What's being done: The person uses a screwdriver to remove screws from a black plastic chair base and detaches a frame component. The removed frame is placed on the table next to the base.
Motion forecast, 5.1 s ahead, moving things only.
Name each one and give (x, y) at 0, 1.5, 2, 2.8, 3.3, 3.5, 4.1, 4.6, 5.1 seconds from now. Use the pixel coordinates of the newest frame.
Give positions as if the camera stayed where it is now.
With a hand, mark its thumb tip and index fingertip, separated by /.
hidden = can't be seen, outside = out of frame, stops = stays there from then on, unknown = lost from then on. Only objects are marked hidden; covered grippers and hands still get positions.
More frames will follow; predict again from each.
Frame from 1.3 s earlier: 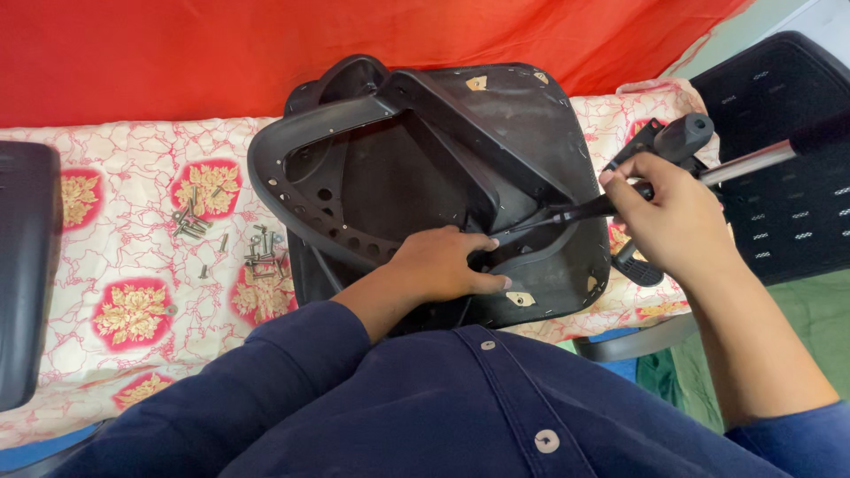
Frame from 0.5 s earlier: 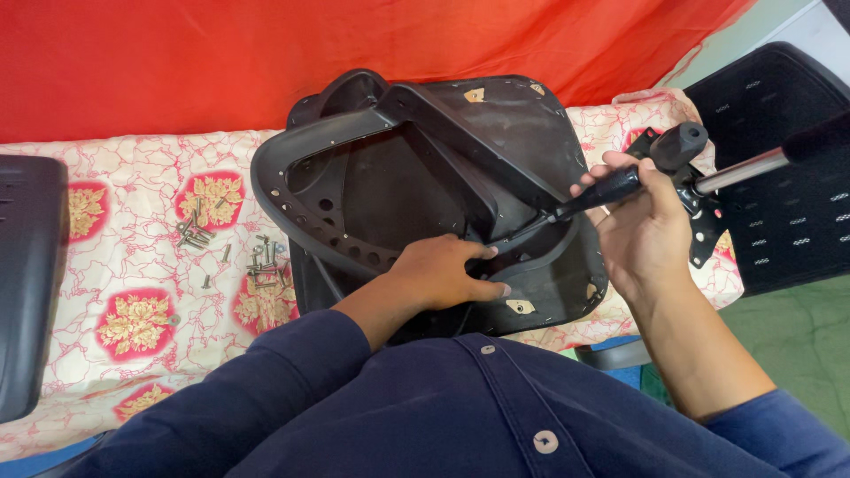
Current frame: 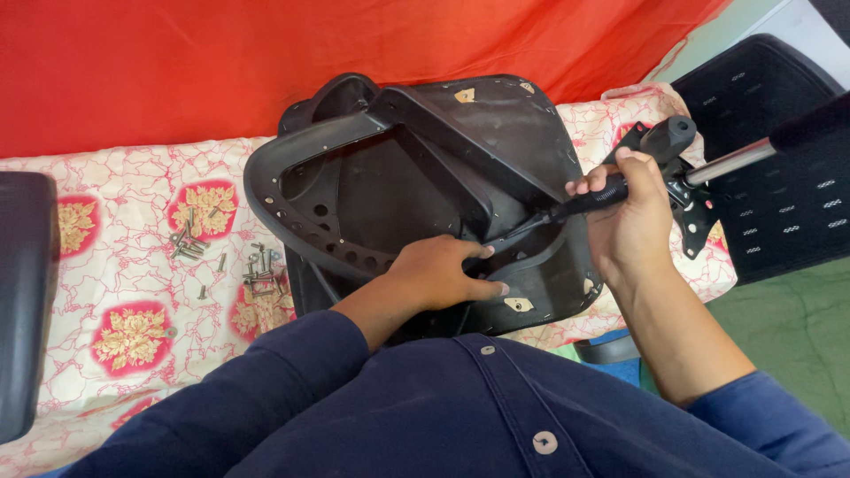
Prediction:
black-handled screwdriver: (560, 211) (565, 215) (558, 215) (553, 208) (522, 207) (514, 204) (528, 218) (532, 219) (548, 219)
black plastic armrest frame: (393, 194) (393, 191) (397, 191) (392, 191) (372, 205) (365, 206) (368, 208) (381, 202) (389, 202)
left hand: (501, 297)/(485, 255) (504, 292)/(487, 251) (506, 292)/(487, 251) (503, 293)/(485, 252) (480, 301)/(465, 259) (469, 306)/(457, 263) (470, 312)/(459, 264) (488, 308)/(469, 262) (496, 306)/(478, 259)
right hand: (626, 150)/(620, 162) (661, 166)/(624, 187) (620, 157)/(618, 177) (588, 155)/(598, 175) (556, 128)/(544, 173) (572, 140)/(543, 158) (538, 190)/(563, 188) (534, 207)/(573, 196) (560, 224)/(577, 207)

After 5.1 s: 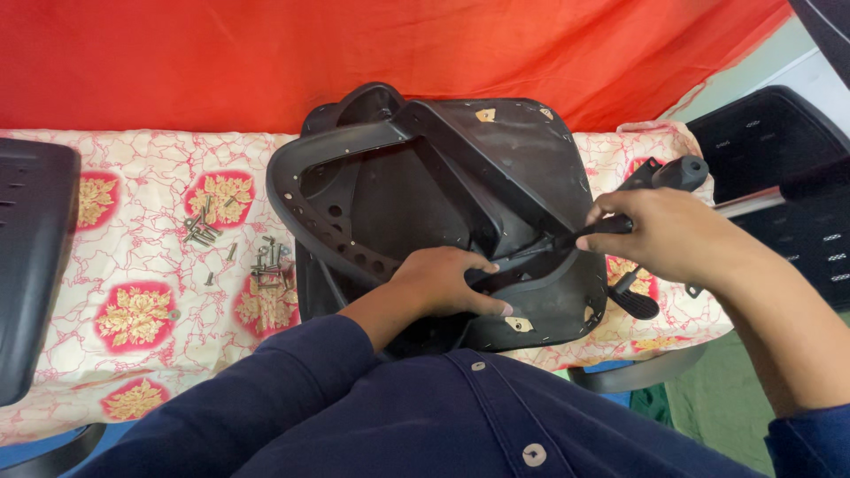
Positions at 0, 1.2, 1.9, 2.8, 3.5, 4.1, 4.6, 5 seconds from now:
right hand: (577, 246)/(595, 232) (575, 257)/(609, 217) (568, 230)/(612, 194) (579, 255)/(596, 214) (590, 262)/(598, 232) (551, 251)/(567, 239) (577, 258)/(575, 232) (570, 266)/(567, 246)

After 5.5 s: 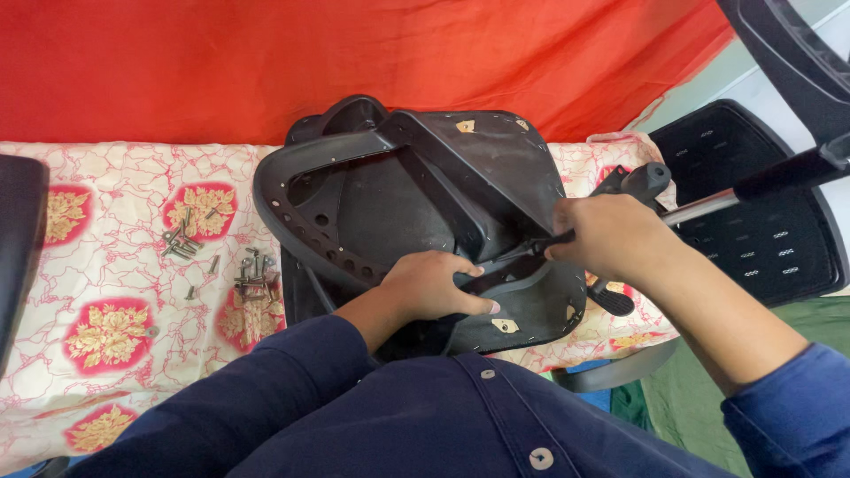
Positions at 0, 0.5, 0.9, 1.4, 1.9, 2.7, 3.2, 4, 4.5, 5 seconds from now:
black-handled screwdriver: (541, 246) (532, 247) (531, 246) (543, 254) (530, 252) (540, 255) (534, 253) (537, 252) (536, 256) (555, 286)
right hand: (552, 258)/(567, 232) (545, 260)/(538, 240) (536, 252)/(556, 242) (565, 271)/(566, 241) (539, 266)/(555, 253) (553, 272)/(545, 248) (537, 256)/(548, 247) (557, 267)/(547, 251) (547, 261)/(558, 260) (564, 298)/(565, 290)

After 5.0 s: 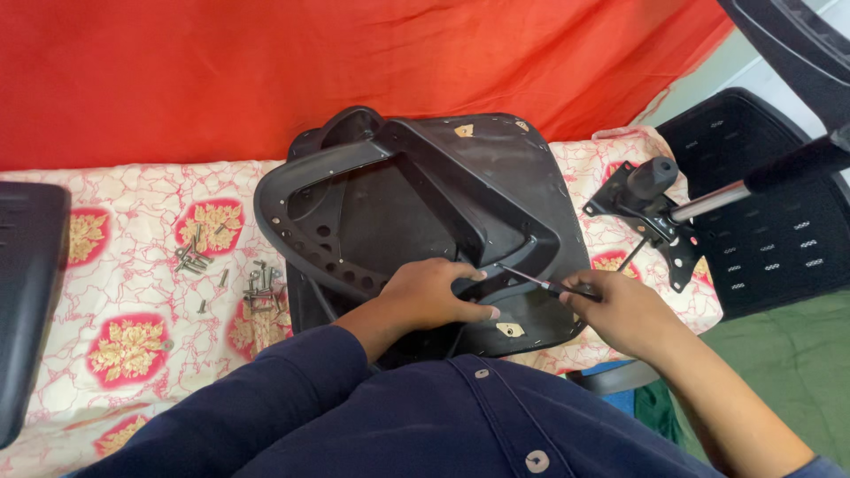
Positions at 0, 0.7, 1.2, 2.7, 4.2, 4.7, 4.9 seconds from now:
black-handled screwdriver: (556, 288) (559, 232) (524, 244) (548, 258) (584, 241) (538, 279) (540, 279)
black plastic armrest frame: (398, 219) (350, 183) (166, 248) (147, 284) stops
black plastic armrest frame: (394, 238) (394, 238) (394, 238) (391, 231) (457, 240) stops
left hand: (493, 322)/(476, 280) (463, 236)/(439, 194) (287, 208)/(267, 202) (306, 202)/(279, 199) (357, 204)/(364, 221) (382, 221)/(368, 207) (373, 221)/(374, 228)
right hand: (566, 301)/(568, 292) (556, 254)/(570, 251) (532, 265)/(542, 253) (543, 278)/(552, 287) (560, 255)/(565, 254) (543, 294)/(555, 273) (542, 293)/(554, 273)

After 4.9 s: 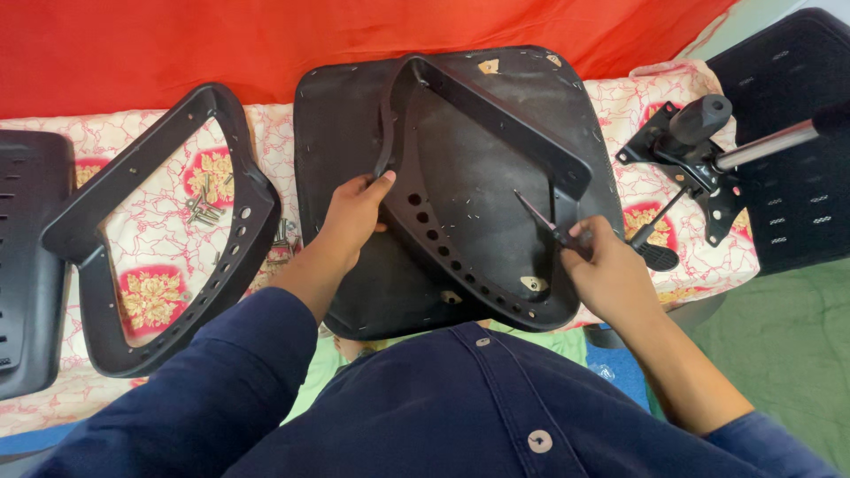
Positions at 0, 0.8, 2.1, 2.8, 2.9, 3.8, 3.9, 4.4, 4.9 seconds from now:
black-handled screwdriver: (564, 239) (510, 255) (509, 259) (508, 252) (504, 250) (481, 236) (491, 235) stops
left hand: (389, 175)/(390, 183) (403, 205)/(388, 189) (414, 216)/(415, 217) (410, 214)/(413, 217) (411, 211)/(413, 216) (407, 223)/(406, 218) (406, 223)/(406, 216) (421, 208)/(423, 220) (417, 213)/(421, 211)
right hand: (566, 254)/(580, 234) (531, 262)/(520, 255) (526, 265)/(520, 259) (525, 260)/(519, 254) (524, 257)/(516, 253) (496, 248)/(495, 238) (507, 248)/(504, 238) (518, 249)/(507, 237) (521, 245)/(508, 237)

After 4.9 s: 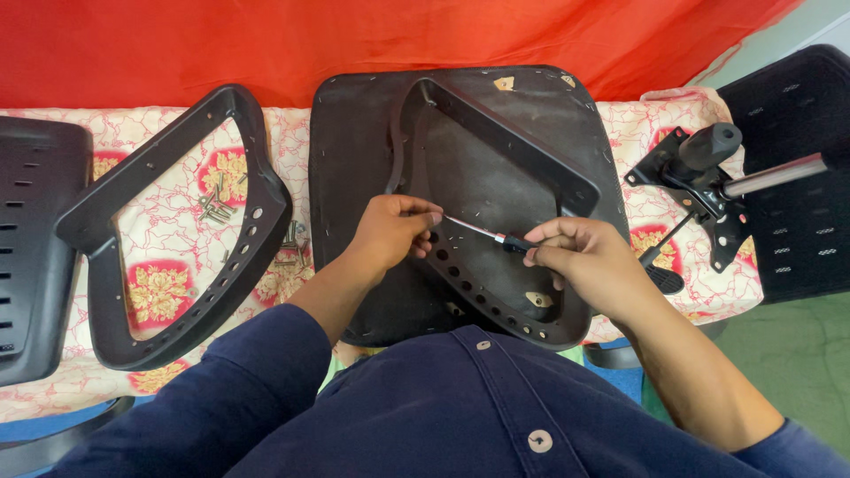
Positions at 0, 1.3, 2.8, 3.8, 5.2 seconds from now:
black-handled screwdriver: (513, 243) (515, 251) (512, 238) (504, 236) (482, 202)
left hand: (437, 217)/(441, 216) (437, 222)/(443, 224) (433, 219)/(441, 193) (433, 249)/(434, 226) (437, 249)/(430, 223)
right hand: (539, 255)/(526, 246) (542, 250)/(529, 255) (544, 234)/(536, 239) (518, 226)/(521, 233) (482, 190)/(504, 181)

